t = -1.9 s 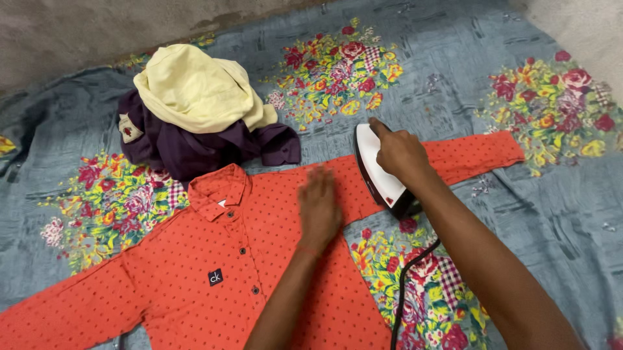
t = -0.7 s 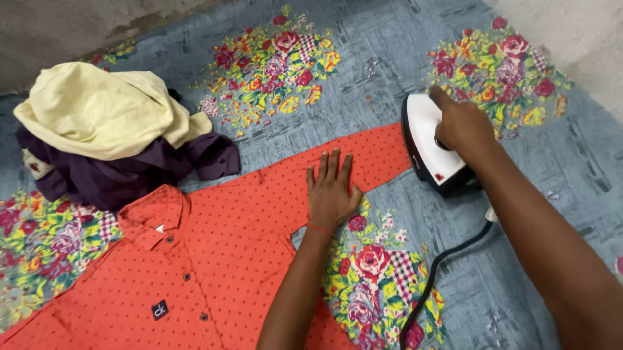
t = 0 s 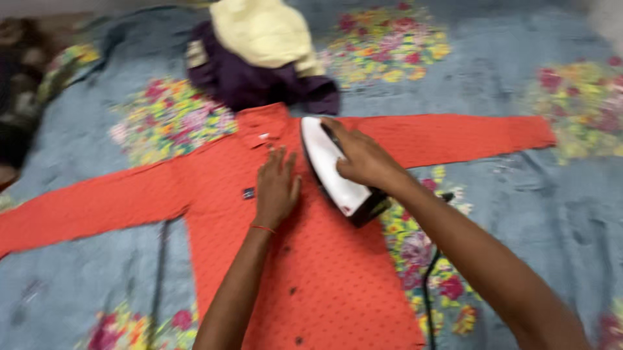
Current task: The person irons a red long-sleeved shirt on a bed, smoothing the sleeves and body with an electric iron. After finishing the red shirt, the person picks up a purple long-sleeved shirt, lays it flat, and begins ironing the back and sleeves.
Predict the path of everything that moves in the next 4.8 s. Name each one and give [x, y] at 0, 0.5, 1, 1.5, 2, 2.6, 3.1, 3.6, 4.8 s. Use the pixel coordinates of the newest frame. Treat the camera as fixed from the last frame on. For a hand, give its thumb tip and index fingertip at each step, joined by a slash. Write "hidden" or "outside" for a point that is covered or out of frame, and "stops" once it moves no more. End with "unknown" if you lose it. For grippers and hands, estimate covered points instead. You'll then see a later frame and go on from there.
white and black electric iron: [341, 172] [216, 209] [178, 210] [136, 206] [108, 224] [79, 239] [52, 249] [64, 245] [159, 218]
left hand: [298, 178]/[292, 153] [160, 207]/[132, 189] [135, 210]/[107, 192] [64, 234]/[32, 222] [58, 247]/[33, 230] [54, 243]/[22, 228] outside outside [100, 233]/[75, 215]
right hand: [343, 161]/[328, 117] [205, 193]/[183, 159] [163, 195]/[147, 158] [114, 191]/[101, 154] [84, 208]/[63, 174] [54, 231]/[20, 200] [38, 247]/outside [53, 237]/outside [156, 205]/[114, 187]

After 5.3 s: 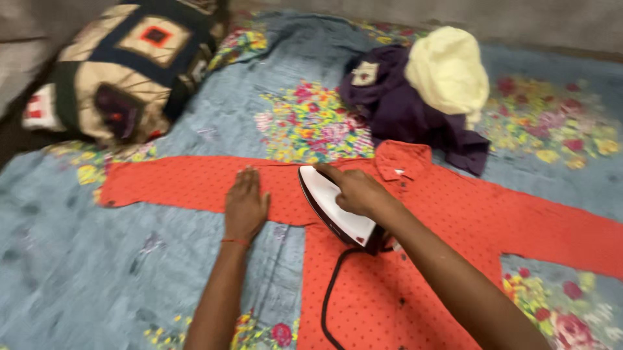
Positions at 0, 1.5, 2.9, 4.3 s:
white and black electric iron: [341, 208] [375, 249] [369, 249] [368, 298]
left hand: [267, 193]/[253, 169] [297, 203]/[293, 175] outside outside/[326, 309]
right hand: [346, 196]/[316, 162] [381, 245]/[341, 211] [371, 238]/[349, 196] [366, 288]/[343, 244]

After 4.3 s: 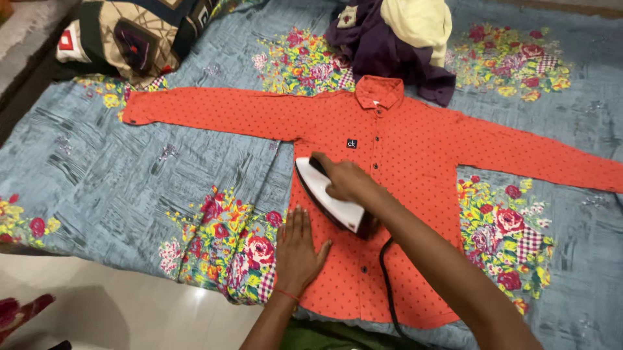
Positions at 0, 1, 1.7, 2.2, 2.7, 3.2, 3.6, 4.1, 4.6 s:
white and black electric iron: [336, 196] [310, 235] [303, 297] [407, 250] [407, 253] [445, 276] [474, 298] [478, 292] [401, 231]
left hand: [331, 241]/[303, 210] [289, 263]/[275, 232] [240, 254]/[238, 232] [334, 234]/[324, 212] [374, 247]/[373, 219] [381, 252]/[374, 220] [383, 251]/[374, 220] [389, 263]/[379, 228] [369, 188]/[372, 173]
right hand: [334, 188]/[315, 155] [310, 226]/[288, 193] [299, 294]/[274, 250] [409, 247]/[408, 200] [408, 243]/[411, 203] [448, 266]/[453, 222] [480, 292]/[484, 244] [482, 282]/[480, 235] [400, 217]/[401, 178]

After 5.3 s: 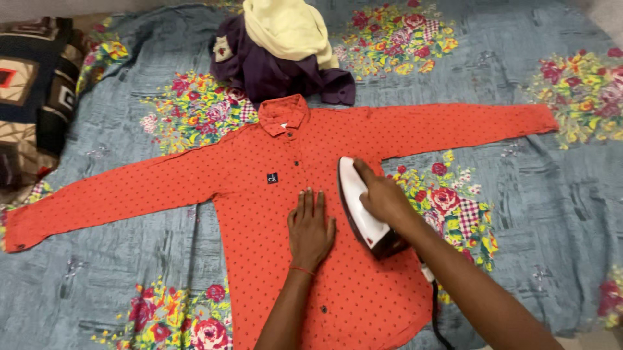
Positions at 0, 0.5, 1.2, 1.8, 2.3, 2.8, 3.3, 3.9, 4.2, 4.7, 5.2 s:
white and black electric iron: [370, 208] [394, 205] [374, 175] [354, 178] [351, 204] [353, 212] [378, 209] [405, 231] [414, 273] [404, 299] [375, 304]
left hand: [331, 216]/[318, 191] [328, 217]/[315, 192] [337, 196]/[320, 174] [323, 200]/[302, 175] [319, 210]/[303, 183] [325, 222]/[313, 197] [327, 234]/[316, 207] [332, 254]/[318, 227] [334, 269]/[320, 240] [340, 282]/[326, 252] [332, 290]/[315, 260]
right hand: [367, 195]/[359, 158] [395, 194]/[391, 154] [374, 161]/[365, 127] [354, 167]/[340, 133] [353, 195]/[331, 161] [350, 200]/[333, 163] [376, 194]/[365, 156] [405, 223]/[390, 183] [416, 265]/[396, 220] [405, 293]/[383, 245] [375, 298]/[355, 249]

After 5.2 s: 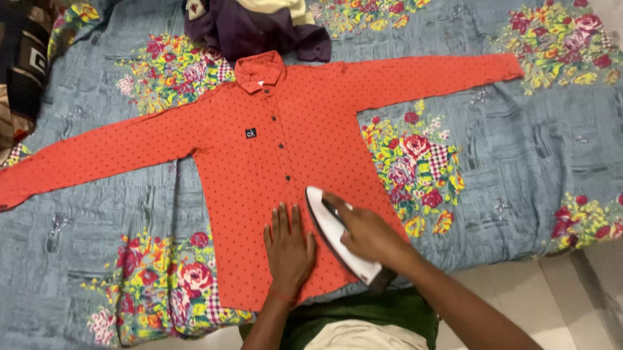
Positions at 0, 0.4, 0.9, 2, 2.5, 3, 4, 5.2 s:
white and black electric iron: [347, 238] [328, 216] [395, 234] [435, 105] [443, 111] stops
red dotted long-sleeved shirt: [288, 179] [288, 179] [288, 179] [288, 179] [288, 179] [294, 171] [247, 114] outside
left hand: [311, 234]/[294, 207] [295, 241]/[274, 218] [360, 232]/[356, 221] [458, 150]/[448, 120] [290, 118]/[287, 109] [215, 105]/[200, 103] [53, 16]/[42, 29] outside
right hand: [347, 233]/[327, 190] [324, 208]/[313, 165] [403, 232]/[408, 188] [460, 137]/[489, 125] [338, 112]/[338, 102] [333, 84]/[345, 70] outside outside

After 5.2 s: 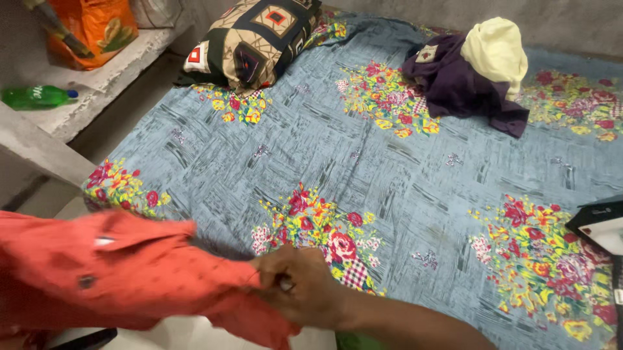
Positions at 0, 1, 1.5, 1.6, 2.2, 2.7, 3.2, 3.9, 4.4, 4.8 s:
red dotted long-sleeved shirt: [117, 277] [248, 210] [242, 195] stops
purple shirt: [458, 86] [458, 86] [458, 86] [458, 86] [458, 86] [458, 86] [458, 86] [461, 77] [448, 104] [457, 148]
pale yellow garment: [494, 52] [494, 52] [494, 52] [494, 52] [494, 52] [494, 52] [494, 52] [507, 48] [551, 74] [498, 111]
left hand: [64, 217]/[56, 218] [200, 140]/[187, 129] [193, 202]/[171, 185] [193, 203]/[171, 186] [206, 185]/[181, 169] [273, 163]/[269, 138] [461, 122]/[469, 105] [448, 99]/[451, 87] [423, 142]/[417, 140] [465, 187]/[458, 164]
right hand: [258, 284]/[274, 281] [319, 176]/[326, 164] [305, 297]/[288, 266] [311, 303]/[290, 272] [280, 252]/[286, 216] [341, 215]/[346, 190] [465, 132]/[468, 112] [511, 79]/[520, 72] outside [478, 146]/[495, 118]

